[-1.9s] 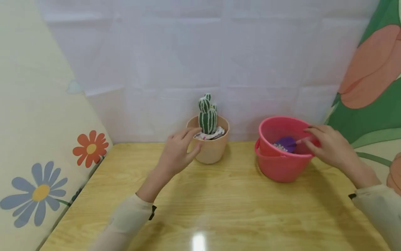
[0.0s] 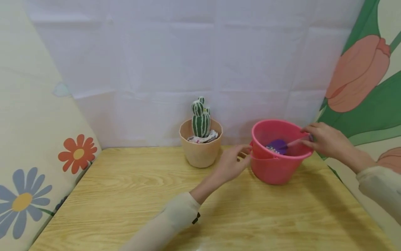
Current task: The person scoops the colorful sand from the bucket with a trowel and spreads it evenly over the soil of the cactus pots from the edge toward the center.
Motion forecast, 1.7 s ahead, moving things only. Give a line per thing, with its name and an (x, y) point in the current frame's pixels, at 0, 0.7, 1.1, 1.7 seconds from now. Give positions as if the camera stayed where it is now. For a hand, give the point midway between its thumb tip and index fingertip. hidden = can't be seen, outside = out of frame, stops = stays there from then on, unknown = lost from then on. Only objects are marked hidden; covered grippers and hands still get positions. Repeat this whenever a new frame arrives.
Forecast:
left hand: (238, 151) (241, 143) (244, 138) (244, 139)
right hand: (286, 137) (277, 141) (275, 144) (280, 141)

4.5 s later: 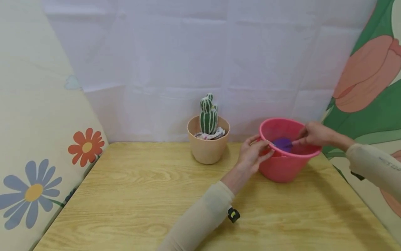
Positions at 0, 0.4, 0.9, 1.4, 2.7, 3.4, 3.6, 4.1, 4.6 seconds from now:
purple trowel with pink handle: (289, 145) (289, 145) (287, 145) (287, 146) (296, 142) (302, 139) (301, 139) (299, 138) (294, 137)
left hand: (251, 137) (251, 137) (251, 137) (251, 137) (251, 137) (250, 137) (247, 139) (234, 145) (223, 146)
right hand: (279, 144) (280, 143) (279, 144) (279, 144) (292, 139) (299, 138) (298, 138) (295, 137) (291, 135)

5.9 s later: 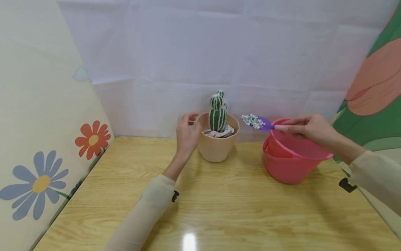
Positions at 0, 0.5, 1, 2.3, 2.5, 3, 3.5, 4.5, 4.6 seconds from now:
purple trowel with pink handle: (270, 127) (261, 121) (254, 121) (247, 118) (246, 117) (252, 115) (267, 119) (308, 131) (310, 133)
left hand: (186, 118) (184, 118) (184, 120) (185, 120) (184, 120) (183, 120) (180, 118) (201, 119) (204, 120)
right hand: (267, 127) (255, 123) (247, 122) (239, 120) (238, 119) (243, 118) (258, 122) (302, 137) (305, 138)

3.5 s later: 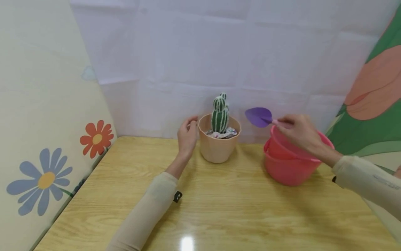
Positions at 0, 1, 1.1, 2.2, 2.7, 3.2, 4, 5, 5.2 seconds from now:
purple trowel with pink handle: (268, 121) (308, 133) (310, 135) (311, 142) (305, 145) (302, 146) (301, 149) (298, 149) (298, 149)
left hand: (183, 119) (205, 120) (208, 121) (254, 137) (259, 135) (262, 137) stops
right hand: (260, 124) (302, 139) (305, 140) (300, 142) (295, 144) (292, 145) (289, 148) stops

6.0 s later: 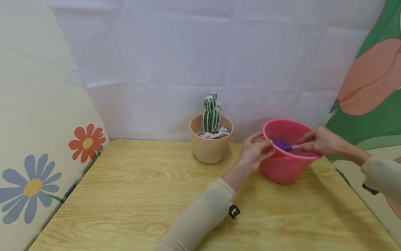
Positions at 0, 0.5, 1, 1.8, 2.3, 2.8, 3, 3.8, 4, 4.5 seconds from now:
purple trowel with pink handle: (289, 148) (293, 150) (298, 150) (300, 149) (302, 149) (302, 148) (303, 147) (306, 143) (304, 142) (294, 140)
left hand: (254, 135) (254, 136) (254, 135) (255, 135) (254, 136) (254, 136) (254, 136) (242, 139) (239, 139) (229, 139)
right hand: (280, 148) (285, 149) (293, 148) (296, 146) (298, 147) (299, 146) (300, 145) (303, 141) (302, 140) (291, 138)

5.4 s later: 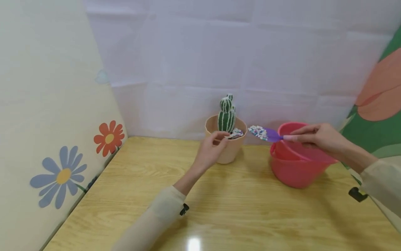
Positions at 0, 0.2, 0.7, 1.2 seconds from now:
purple trowel with pink handle: (279, 137) (272, 134) (257, 129) (244, 127)
left hand: (215, 137) (206, 130) (194, 127) (197, 129)
right hand: (276, 136) (269, 134) (253, 129) (238, 127)

